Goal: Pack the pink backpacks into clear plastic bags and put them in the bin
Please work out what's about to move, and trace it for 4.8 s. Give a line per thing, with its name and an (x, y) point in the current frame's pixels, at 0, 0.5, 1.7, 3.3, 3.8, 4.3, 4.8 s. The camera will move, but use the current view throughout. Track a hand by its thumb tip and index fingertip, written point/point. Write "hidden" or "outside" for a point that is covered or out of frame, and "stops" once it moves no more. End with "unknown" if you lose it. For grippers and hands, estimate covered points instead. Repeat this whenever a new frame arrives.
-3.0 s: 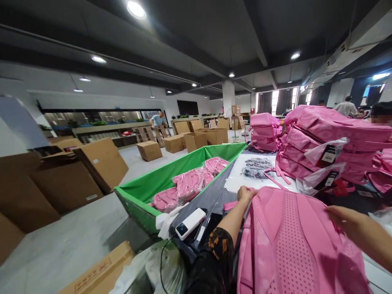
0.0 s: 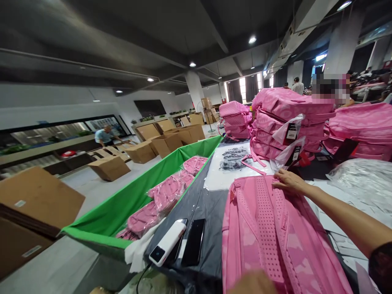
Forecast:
pink backpack: (276, 237) (272, 235) (265, 228) (261, 210) (261, 209) (264, 226) (268, 245)
left hand: (266, 275)/(270, 258) (254, 194)/(248, 183) (269, 206)/(259, 193) (268, 209)/(263, 195) (265, 207)/(263, 191) (259, 200)/(258, 191) (271, 240)/(267, 238)
right hand: (270, 183)/(274, 181) (273, 194)/(272, 184) (262, 185)/(260, 182) unknown

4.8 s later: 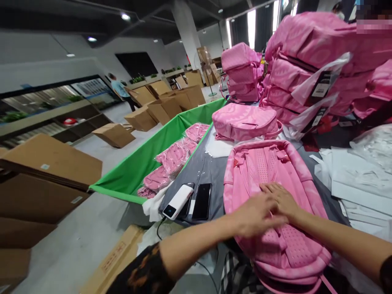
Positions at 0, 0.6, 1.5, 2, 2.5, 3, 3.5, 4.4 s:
pink backpack: (276, 208) (277, 208) (258, 188) (252, 176) (249, 177) (249, 179) (254, 170) (261, 211)
clear plastic bag: hidden hidden hidden (228, 144) (223, 144) (223, 144) (229, 127) (227, 189)
left hand: (281, 207)/(275, 204) (268, 195)/(266, 188) (264, 189)/(251, 168) (254, 177)/(249, 168) (250, 182)/(246, 171) (253, 181)/(246, 171) (252, 172)/(245, 167) (218, 211)/(214, 210)
right hand: (263, 194)/(257, 188) (273, 249)/(270, 250) (248, 162)/(248, 165) (239, 138)/(236, 136) (226, 146)/(228, 145) (227, 140)/(228, 142) (237, 96)/(237, 100) (226, 146)/(232, 156)

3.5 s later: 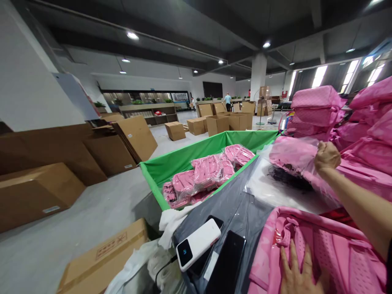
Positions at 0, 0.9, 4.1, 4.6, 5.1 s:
pink backpack: (318, 261) outside hidden outside outside
clear plastic bag: (291, 173) outside hidden outside outside
left hand: (324, 272)/(304, 246) outside unknown
right hand: (321, 142)/(315, 145) (328, 228)/(327, 249) unknown

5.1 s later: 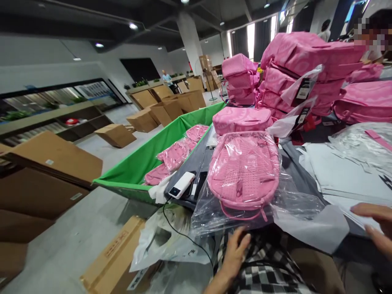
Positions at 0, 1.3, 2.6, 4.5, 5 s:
clear plastic bag: (244, 181) (244, 181) (259, 178) (255, 186) (256, 188)
left hand: (245, 232)/(246, 230) (303, 247)/(301, 243) unknown

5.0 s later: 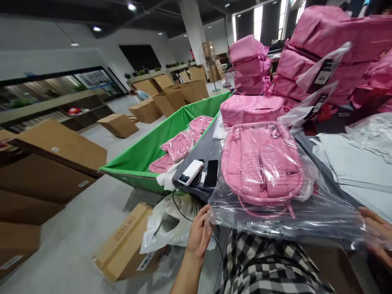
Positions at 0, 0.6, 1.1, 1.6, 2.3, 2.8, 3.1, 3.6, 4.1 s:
clear plastic bag: (266, 180) (265, 173) (265, 174) (265, 173) (267, 175) (250, 169) (250, 170) (256, 174) (263, 170)
left hand: (209, 213)/(206, 206) (204, 194)/(212, 203) (279, 233)/(261, 197) (255, 207)/(252, 209) (259, 189)/(247, 200) (249, 193)/(242, 186) (254, 193)/(241, 192) (258, 190)/(243, 196) (254, 191)/(246, 197)

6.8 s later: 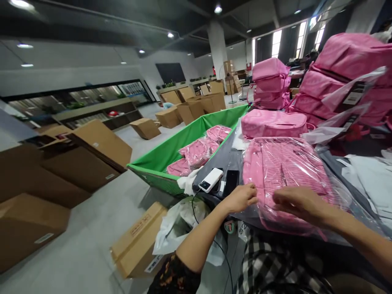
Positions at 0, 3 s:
pink backpack: (285, 180) (194, 142)
clear plastic bag: (289, 182) (194, 142)
pink backpack: (274, 123) (308, 144)
left hand: (260, 200)/(254, 203) (265, 177)/(255, 164)

